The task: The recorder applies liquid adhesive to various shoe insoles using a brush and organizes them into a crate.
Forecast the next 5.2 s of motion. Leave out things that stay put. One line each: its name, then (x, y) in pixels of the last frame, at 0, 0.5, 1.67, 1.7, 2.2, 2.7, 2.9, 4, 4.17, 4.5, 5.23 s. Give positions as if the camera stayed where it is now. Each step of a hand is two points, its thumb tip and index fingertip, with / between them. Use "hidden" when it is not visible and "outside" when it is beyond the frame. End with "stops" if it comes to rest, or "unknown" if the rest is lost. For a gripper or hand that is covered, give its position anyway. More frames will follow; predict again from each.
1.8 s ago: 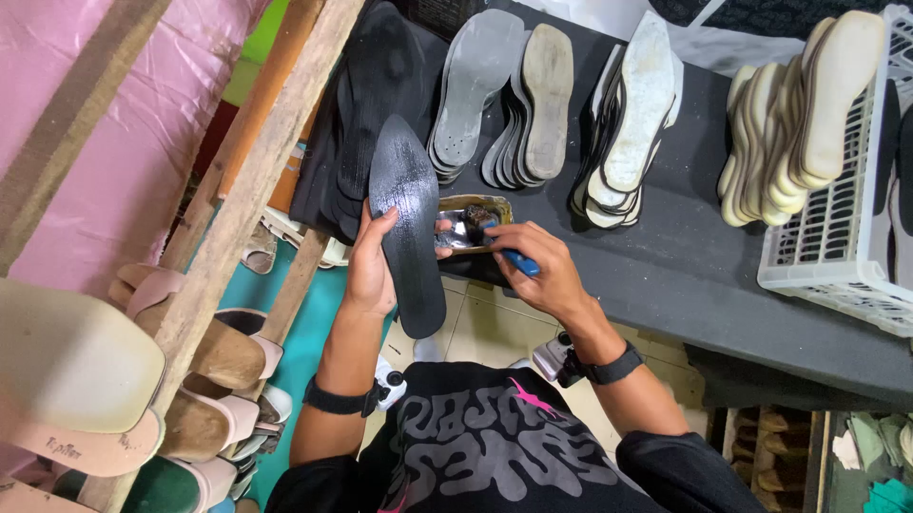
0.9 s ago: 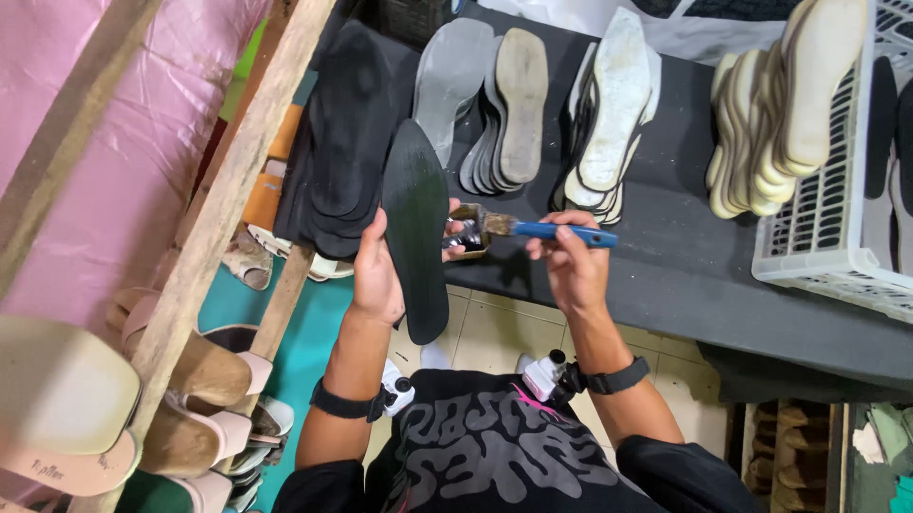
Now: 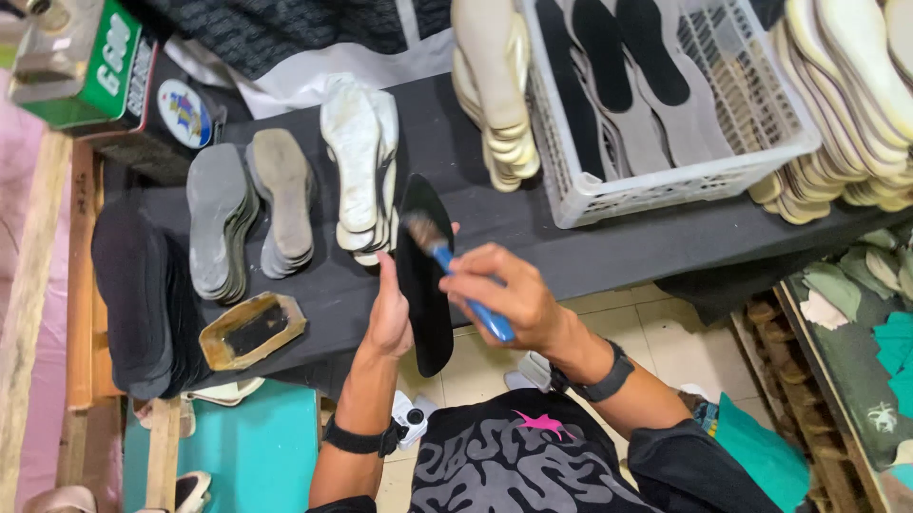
black pointed insole: (424, 275) (570, 276) (593, 293) (589, 290) (572, 291) (584, 295) (572, 292) (576, 273) (570, 266) (573, 266) (574, 281)
blue-handled glue brush: (456, 274) (672, 228) (693, 252) (688, 255) (683, 347) (690, 252) (665, 296) (715, 332) (690, 344) (742, 368) (653, 308)
left hand: (376, 249)/(434, 224) (517, 252)/(586, 238) (549, 262)/(599, 245) (546, 262)/(596, 245) (522, 262)/(570, 234) (542, 260)/(575, 244) (531, 258)/(563, 244) (521, 237)/(582, 221) (517, 230)/(577, 215) (521, 233)/(576, 214) (527, 249)/(579, 234)
right hand: (455, 293)/(448, 282) (663, 236)/(671, 223) (683, 267)/(697, 256) (678, 270)/(692, 260) (684, 364)/(685, 353) (676, 265)/(688, 252) (662, 317)/(664, 300) (703, 345)/(714, 333) (690, 360)/(692, 348) (738, 377)/(736, 372) (652, 331)/(651, 316)

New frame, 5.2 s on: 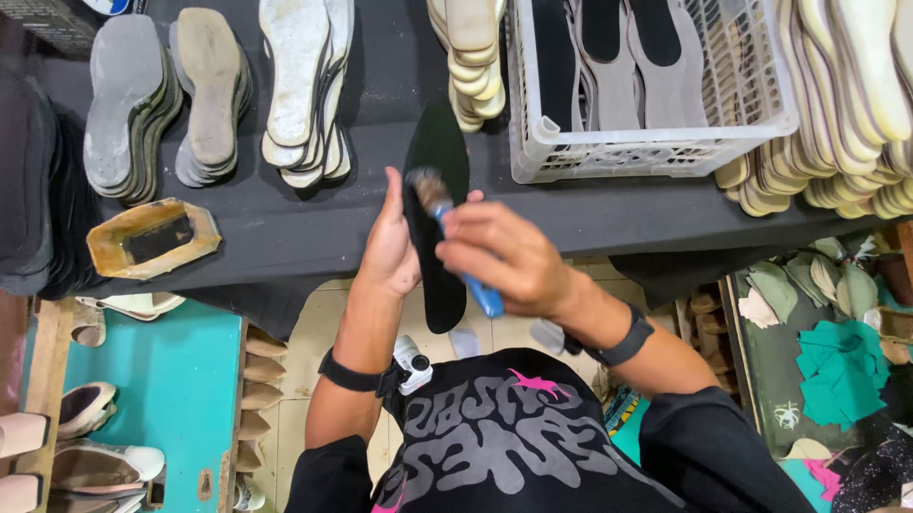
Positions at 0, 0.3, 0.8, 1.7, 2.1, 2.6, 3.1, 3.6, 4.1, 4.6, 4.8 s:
black pointed insole: (434, 217) (431, 219) (426, 224) (394, 196) (388, 196) (349, 182) (357, 190) (352, 194) (349, 194) (353, 196) (357, 194)
blue-handled glue brush: (456, 242) (461, 301) (456, 275) (459, 342) (520, 327) (508, 295) (475, 286) (556, 315) (474, 332) (497, 302) (483, 321)
left hand: (386, 169)/(450, 167) (372, 173)/(446, 169) (371, 176)/(444, 167) (327, 143)/(408, 133) (310, 137)/(398, 124) (261, 136)/(355, 100) (283, 139)/(341, 100) (272, 149)/(324, 104) (268, 155)/(316, 107) (272, 159)/(316, 110) (280, 157)/(321, 110)
right hand: (456, 268)/(445, 247) (471, 325)/(452, 309) (460, 298)/(449, 279) (461, 357)/(450, 344) (519, 335)/(508, 329) (509, 300)/(497, 291) (469, 294)/(470, 290) (539, 313)/(539, 309) (462, 338)/(460, 333) (485, 303)/(488, 299) (474, 329)/(473, 326)

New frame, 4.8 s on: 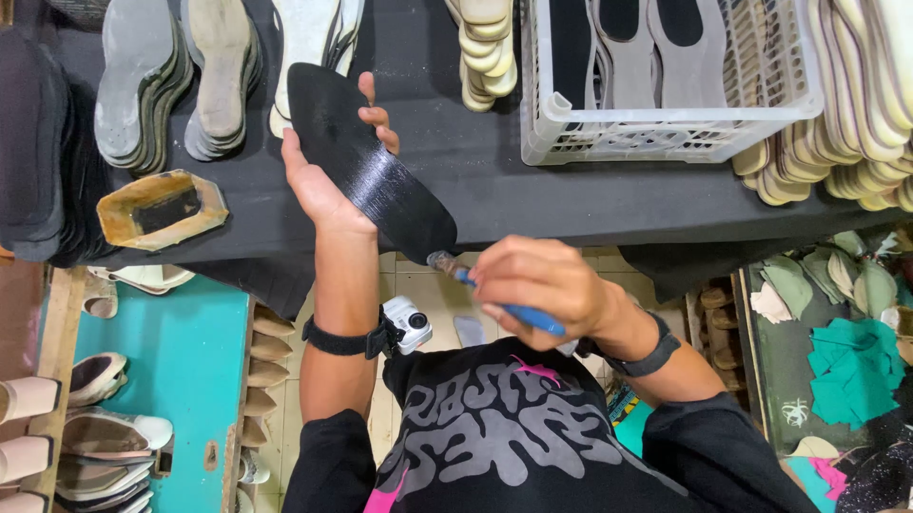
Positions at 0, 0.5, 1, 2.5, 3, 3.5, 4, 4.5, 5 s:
black pointed insole: (368, 165) (384, 168) (403, 181) (380, 148) (357, 163) (344, 169) (265, 133) (69, 232) (76, 252)
blue-handled glue brush: (495, 294) (499, 275) (471, 309) (402, 189) (333, 105) (351, 74) (290, 245) (231, 185) (197, 213)
left hand: (290, 123)/(334, 76) (314, 124)/(397, 95) (339, 125)/(426, 116) (319, 85)/(412, 96) (315, 103)/(389, 109) (276, 107)/(381, 120) (193, 79)/(280, 72) outside/(34, 165) outside/(45, 186)
right hand: (486, 302)/(486, 298) (486, 282)/(486, 273) (464, 324)/(456, 315) (398, 199)/(390, 185) (329, 118)/(308, 93) (342, 83)/(335, 66) (305, 262)/(295, 254) (235, 196)/(226, 181) (240, 259)/(174, 227)

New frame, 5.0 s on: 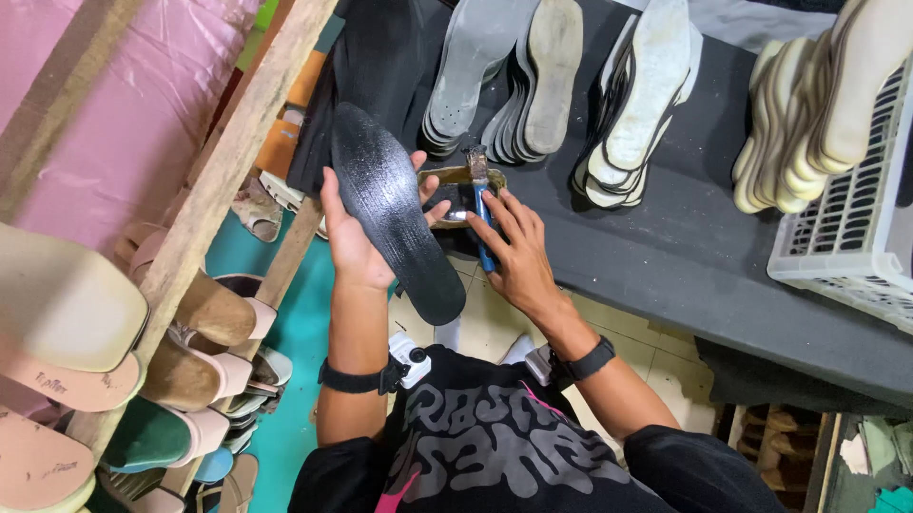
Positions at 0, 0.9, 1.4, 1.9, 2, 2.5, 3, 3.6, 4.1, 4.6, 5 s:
black pointed insole: (392, 212) (714, 299) (857, 340) outside outside outside outside (895, 187) outside stops
blue-handled glue brush: (482, 208) (469, 177) stops
left hand: (326, 169)/(396, 145) (716, 226)/(780, 260) (897, 276)/outside outside outside outside outside/(906, 180) outside/(848, 201) outside (871, 223)/(868, 204) (606, 299)/(611, 283)
right hand: (491, 260)/(468, 217) (730, 332)/(725, 320) (888, 380)/(891, 362) outside outside outside outside (904, 243)/(887, 246) outside outside (880, 319)/(872, 308)

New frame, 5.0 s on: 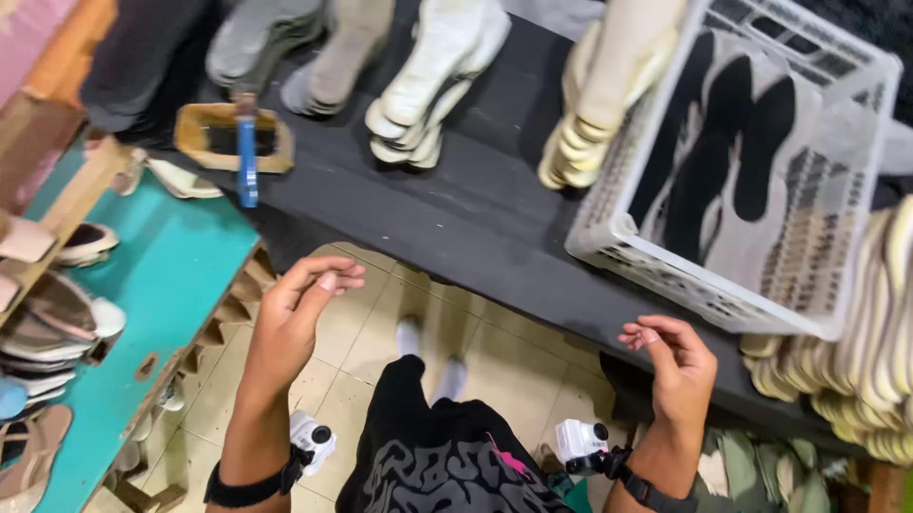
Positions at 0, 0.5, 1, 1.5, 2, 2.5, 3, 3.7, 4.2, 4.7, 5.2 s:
blue-handled glue brush: (247, 148) (247, 148) (247, 148) (247, 148) (247, 148) (247, 148) (247, 148) (247, 148) (298, 167) (287, 184) (304, 184)
black pointed insole: (150, 36) (150, 36) (150, 36) (157, 9) (186, 10) (184, 24) (287, 107) (157, 174) (169, 185) (175, 190) (171, 192)
left hand: (331, 276)/(350, 264) (145, 202)/(153, 193) (166, 90)/(104, 50) (166, 84)/(118, 48) (189, 86)/(144, 56) (175, 65)/(151, 58) (253, 223)/(244, 206) (138, 163)/(189, 154) (137, 165)/(201, 163) (148, 169)/(203, 165) (143, 172)/(199, 166)
right hand: (647, 331)/(643, 320) (439, 226)/(436, 216) (316, 165)/(313, 155) (319, 164)/(319, 154) (310, 161)/(313, 149) (314, 170)/(315, 163) (298, 181)/(298, 167) (302, 226)/(248, 186) (280, 194)/(260, 171) (267, 190)/(253, 174) (282, 186)/(284, 177)

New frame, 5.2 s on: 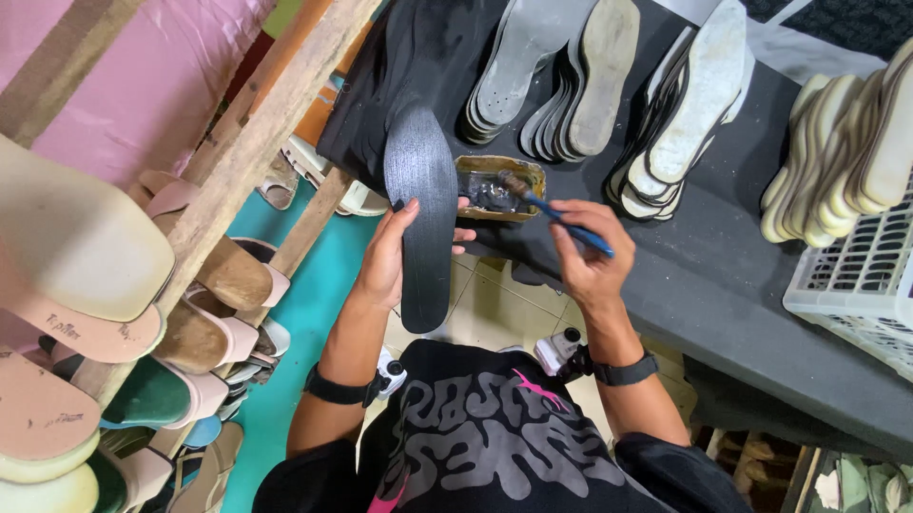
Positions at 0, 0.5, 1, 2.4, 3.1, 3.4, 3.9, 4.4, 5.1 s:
blue-handled glue brush: (559, 218) (540, 225) (597, 209) (640, 275) (674, 317) (679, 381) (674, 378) (684, 371) (643, 413)
black pointed insole: (424, 218) (435, 215) (463, 204) (618, 300) (701, 321) (746, 344) (737, 350) (744, 349) (698, 329)
left hand: (412, 200)/(448, 191) (410, 188)/(464, 190) (431, 175)/(497, 191) (614, 275)/(632, 300) (685, 279)/(722, 294) (710, 298)/(774, 307) (721, 314)/(768, 318) (719, 311)/(779, 312) (677, 294)/(735, 288)
right hand: (554, 224)/(567, 217) (547, 231)/(557, 227) (623, 211)/(629, 198) (778, 326)/(819, 325) (816, 387)/(849, 380) (817, 457)/(840, 452) (811, 469)/(830, 463) (816, 468)/(838, 469) (765, 507)/(780, 506)

